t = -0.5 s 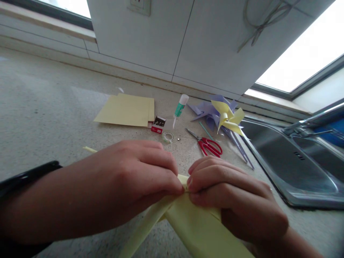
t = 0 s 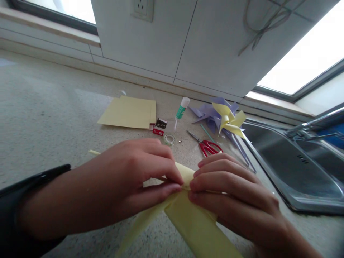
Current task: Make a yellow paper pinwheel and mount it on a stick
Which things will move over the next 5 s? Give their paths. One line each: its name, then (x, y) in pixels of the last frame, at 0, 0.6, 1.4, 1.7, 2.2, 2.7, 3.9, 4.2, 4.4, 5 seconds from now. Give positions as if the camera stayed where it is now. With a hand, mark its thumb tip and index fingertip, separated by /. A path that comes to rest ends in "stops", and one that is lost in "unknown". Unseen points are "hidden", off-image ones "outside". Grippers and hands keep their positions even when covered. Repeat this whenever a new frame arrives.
yellow paper pinwheel on a stick: (184, 197) (178, 181) (184, 175) (186, 178) (189, 189) (190, 189) (190, 119) (209, 128) (211, 129) (213, 128)
left hand: (177, 188)/(184, 193) (171, 176)/(171, 176) (175, 171)/(174, 170) (174, 170)/(176, 174) (176, 182)/(185, 187) (175, 181)/(189, 187) (175, 153)/(172, 157) (173, 161)/(172, 157) (172, 162)/(170, 159) (171, 165)/(169, 160)
right hand: (201, 200)/(191, 202) (207, 180)/(188, 177) (214, 168)/(200, 167) (193, 179)/(192, 168) (191, 175)/(193, 181) (196, 176)/(195, 181) (200, 148)/(194, 134) (197, 152)/(192, 144) (198, 153)/(195, 148) (204, 157)/(197, 135)

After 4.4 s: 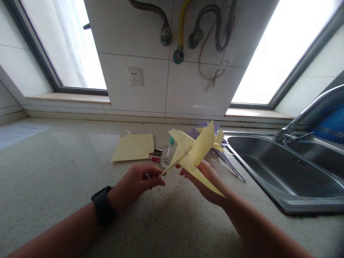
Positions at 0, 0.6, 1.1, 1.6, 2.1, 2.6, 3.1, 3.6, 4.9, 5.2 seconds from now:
yellow paper pinwheel on a stick: (188, 152) (188, 151) (189, 154) (189, 157) (188, 169) stops
left hand: (165, 182)/(165, 180) (165, 185)/(163, 181) (159, 181)/(158, 176) (156, 177)/(156, 172) (153, 173)/(156, 168) (151, 172)/(155, 168) (150, 172)/(150, 169) (151, 174)/(152, 172) (150, 172)/(150, 170) (150, 172)/(149, 170)
right hand: (181, 172)/(180, 168) (183, 174)/(178, 159) (222, 156)/(193, 150) (228, 158)/(200, 151) (203, 177)/(191, 161) (190, 178)/(190, 175) (189, 172)/(188, 172) (188, 172)/(189, 173) (191, 176)/(188, 170) (189, 177)/(187, 167)

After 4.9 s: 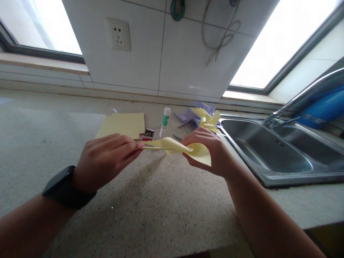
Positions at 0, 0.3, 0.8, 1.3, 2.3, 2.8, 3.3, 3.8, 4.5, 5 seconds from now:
yellow paper pinwheel on a stick: (183, 148) (182, 150) (175, 133) (153, 106) (188, 142) (184, 142) (184, 136) (206, 121) (210, 116) (211, 117)
left hand: (139, 151)/(140, 150) (140, 152)/(139, 150) (139, 146)/(140, 141) (138, 139)/(138, 133) (171, 186)/(172, 177) (170, 191)/(171, 182) (175, 186)/(174, 173) (161, 211)/(169, 202) (115, 207)/(127, 191) (112, 206)/(118, 201)
right hand: (185, 156)/(182, 149) (183, 157)/(181, 147) (230, 118)/(208, 121) (196, 131)/(194, 133) (192, 183)/(189, 187) (219, 178)/(208, 181) (172, 219)/(170, 217) (201, 188)/(200, 191) (212, 129)/(214, 127) (219, 164)/(220, 160)

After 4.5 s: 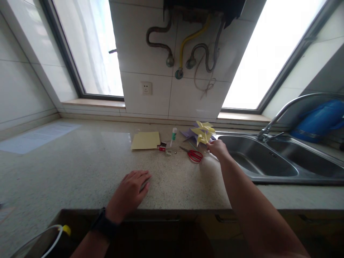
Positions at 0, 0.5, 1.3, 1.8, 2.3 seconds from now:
left hand: (148, 184)/(153, 177) (146, 183)/(149, 181) (147, 181)/(146, 172) (148, 163)/(149, 156) unknown
right hand: (207, 142)/(209, 141) (211, 165)/(213, 164) (201, 175)/(205, 169) stops

